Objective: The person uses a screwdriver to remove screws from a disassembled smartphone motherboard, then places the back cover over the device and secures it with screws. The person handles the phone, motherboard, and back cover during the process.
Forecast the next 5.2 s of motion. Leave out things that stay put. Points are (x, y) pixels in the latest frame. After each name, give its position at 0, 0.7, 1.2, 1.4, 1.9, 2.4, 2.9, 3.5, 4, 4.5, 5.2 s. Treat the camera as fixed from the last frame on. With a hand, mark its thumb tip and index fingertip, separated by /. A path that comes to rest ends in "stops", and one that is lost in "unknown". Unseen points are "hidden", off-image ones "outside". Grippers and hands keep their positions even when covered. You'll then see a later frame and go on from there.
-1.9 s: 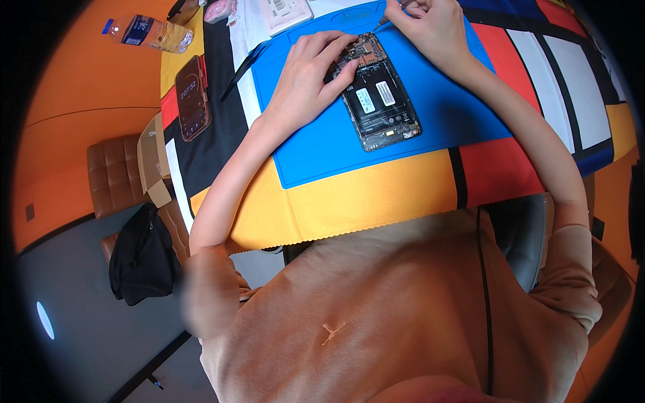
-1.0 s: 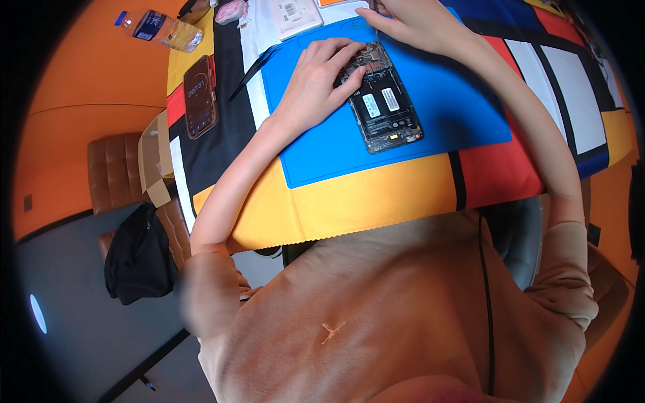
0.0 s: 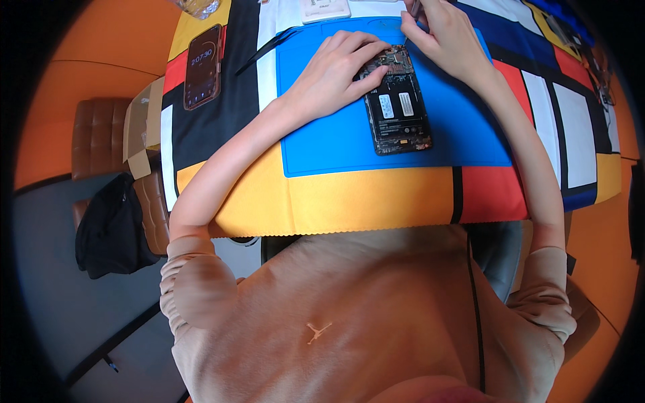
gray precision screwdriver: (414, 12) (417, 16) (416, 16) (410, 32) (415, 18) (416, 19) (410, 36) (418, 16) (413, 12) (411, 12) (408, 23)
right hand: (405, 16)/outside (405, 15)/outside (410, 15)/outside (410, 14)/outside (405, 13)/outside (404, 13)/(404, 3) (402, 11)/(411, 3) (431, 3)/(432, 2) (423, 4)/(425, 1) (420, 4)/(422, 1) (408, 16)/(408, 14)

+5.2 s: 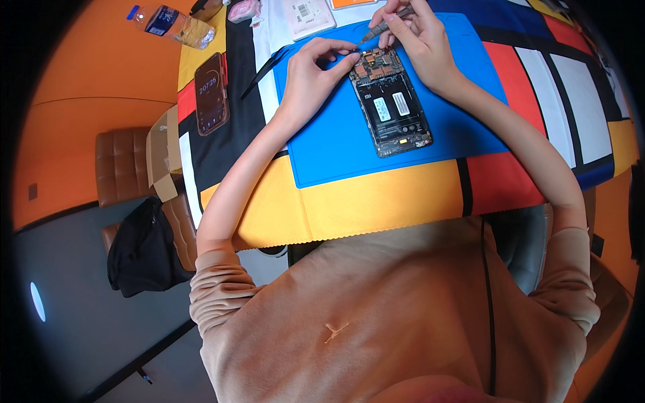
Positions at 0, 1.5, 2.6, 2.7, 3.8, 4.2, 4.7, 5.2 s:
gray precision screwdriver: (387, 23) (381, 27) (386, 46) (386, 47) (370, 35) stops
left hand: (356, 60)/(352, 50) (358, 62)/(351, 53) (368, 74)/(360, 53) (368, 74)/(360, 53) (366, 72)/(353, 53) (366, 73)/(357, 52) (367, 75)/(356, 55) (371, 74)/(358, 54)
right hand: (385, 16)/(386, 14) (383, 15)/(383, 12) (379, 34)/(372, 20) (379, 34)/(372, 21) (358, 47)/(352, 29) (361, 45)/(354, 29) (357, 47)/(353, 34) (356, 43)/(344, 29)

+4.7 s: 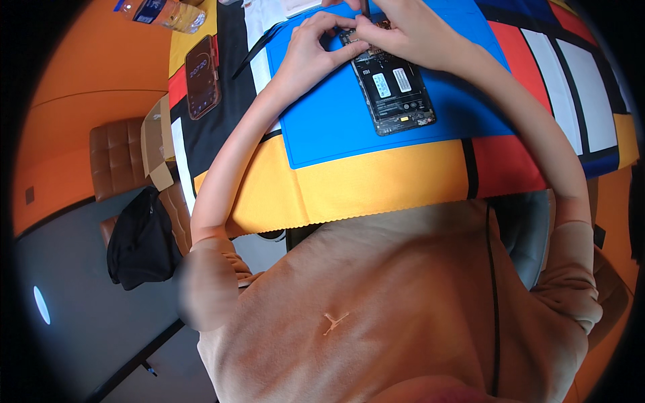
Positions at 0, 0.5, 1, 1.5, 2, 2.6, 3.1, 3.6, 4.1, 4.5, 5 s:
gray precision screwdriver: (365, 8) (367, 8) (365, 8) (357, 12) (388, 2) outside (371, 0) (371, 2) (370, 5) (371, 4) (359, 2)
left hand: (365, 51)/(353, 32) (369, 50)/(355, 30) (365, 51)/(353, 30) (362, 50)/(350, 30) (367, 54)/(355, 29) (368, 55)/(356, 29) (348, 38)/(343, 26) (349, 39)/(344, 33) (350, 39)/(345, 32) (340, 31)/(343, 26) (335, 29)/(346, 24)
right hand: (354, 20)/(349, 7) (352, 17)/(340, 2) (355, 13)/outside (345, 20)/(337, 5) outside outside outside unknown

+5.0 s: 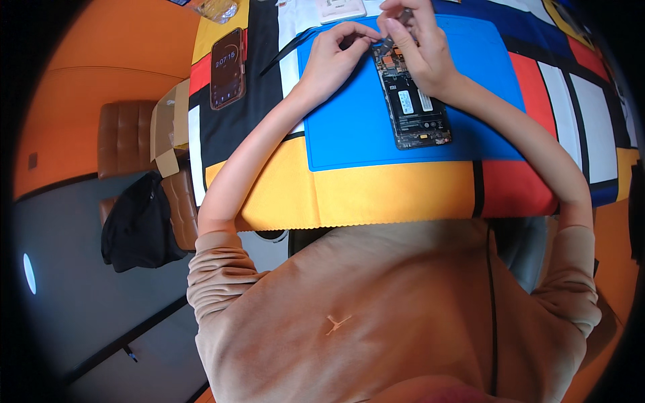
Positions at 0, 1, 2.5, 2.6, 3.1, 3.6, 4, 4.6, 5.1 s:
gray precision screwdriver: (396, 20) (370, 29) (370, 36) (374, 38) (393, 24) (425, 3) (420, 6) (406, 16) (405, 14)
left hand: (367, 41)/(377, 38) (375, 49)/(374, 37) (365, 53)/(364, 47) (362, 54)/(363, 49) (367, 61)/(378, 48) (375, 67)/(388, 50) (369, 51)/(380, 44) (380, 53)/(375, 48) (378, 51)/(375, 46)
right hand: (390, 26)/(387, 11) (370, 39)/(348, 20) (359, 38)/(359, 31) (362, 41)/(358, 32) (386, 2)/outside outside outside (406, 0)/outside outside

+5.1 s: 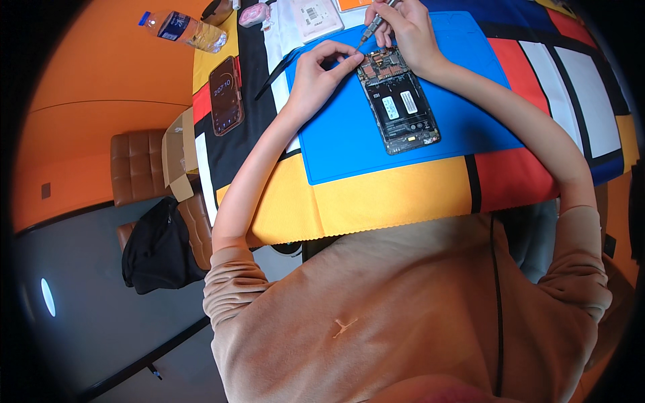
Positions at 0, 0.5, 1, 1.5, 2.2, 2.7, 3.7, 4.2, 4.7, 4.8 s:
gray precision screwdriver: (377, 21) (377, 22) (377, 24) (373, 43) (371, 45) (371, 45) (341, 45) (352, 59) (367, 54) (372, 48)
left hand: (360, 62)/(357, 57) (361, 62)/(358, 58) (363, 64)/(359, 58) (362, 66)/(361, 53) (362, 67)/(361, 54) (361, 67)/(359, 54) (356, 67)/(350, 56) (363, 62)/(361, 53) (373, 59)/(373, 49) (374, 58)/(373, 47)
right hand: (375, 5)/(377, 4) (376, 5)/(377, 4) (374, 5)/(376, 4) (362, 26)/(357, 20) (361, 28)/(354, 25) (360, 34)/(353, 32) (345, 56)/(331, 50) (353, 62)/(355, 59) (370, 62)/(358, 54) (380, 56)/(370, 44)

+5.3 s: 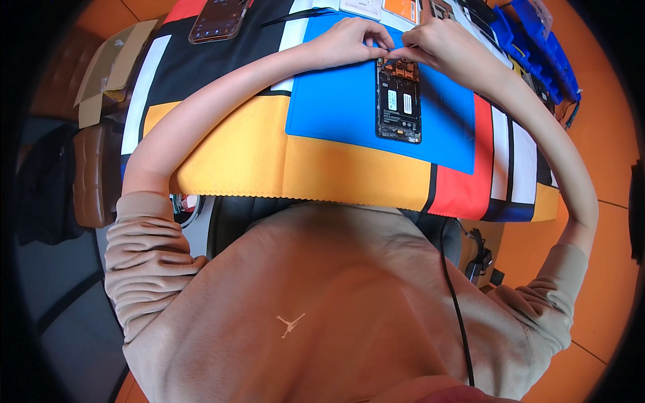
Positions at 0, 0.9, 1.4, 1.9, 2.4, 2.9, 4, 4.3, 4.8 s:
gray precision screwdriver: (408, 46) (409, 39) (425, 44) (443, 44) (438, 46) (420, 53) stops
left hand: (387, 56)/(389, 48) (386, 58)/(392, 45) (376, 69)/(393, 51) (376, 74)/(393, 55) (378, 53)/(382, 48) (374, 61)/(373, 53) (369, 58)/(366, 54) stops
right hand: (404, 58)/(404, 46) (392, 51)/(401, 43) (407, 43)/(395, 53) (452, 42)/(431, 35) (446, 42)/(422, 36) (434, 49)/(403, 47) stops

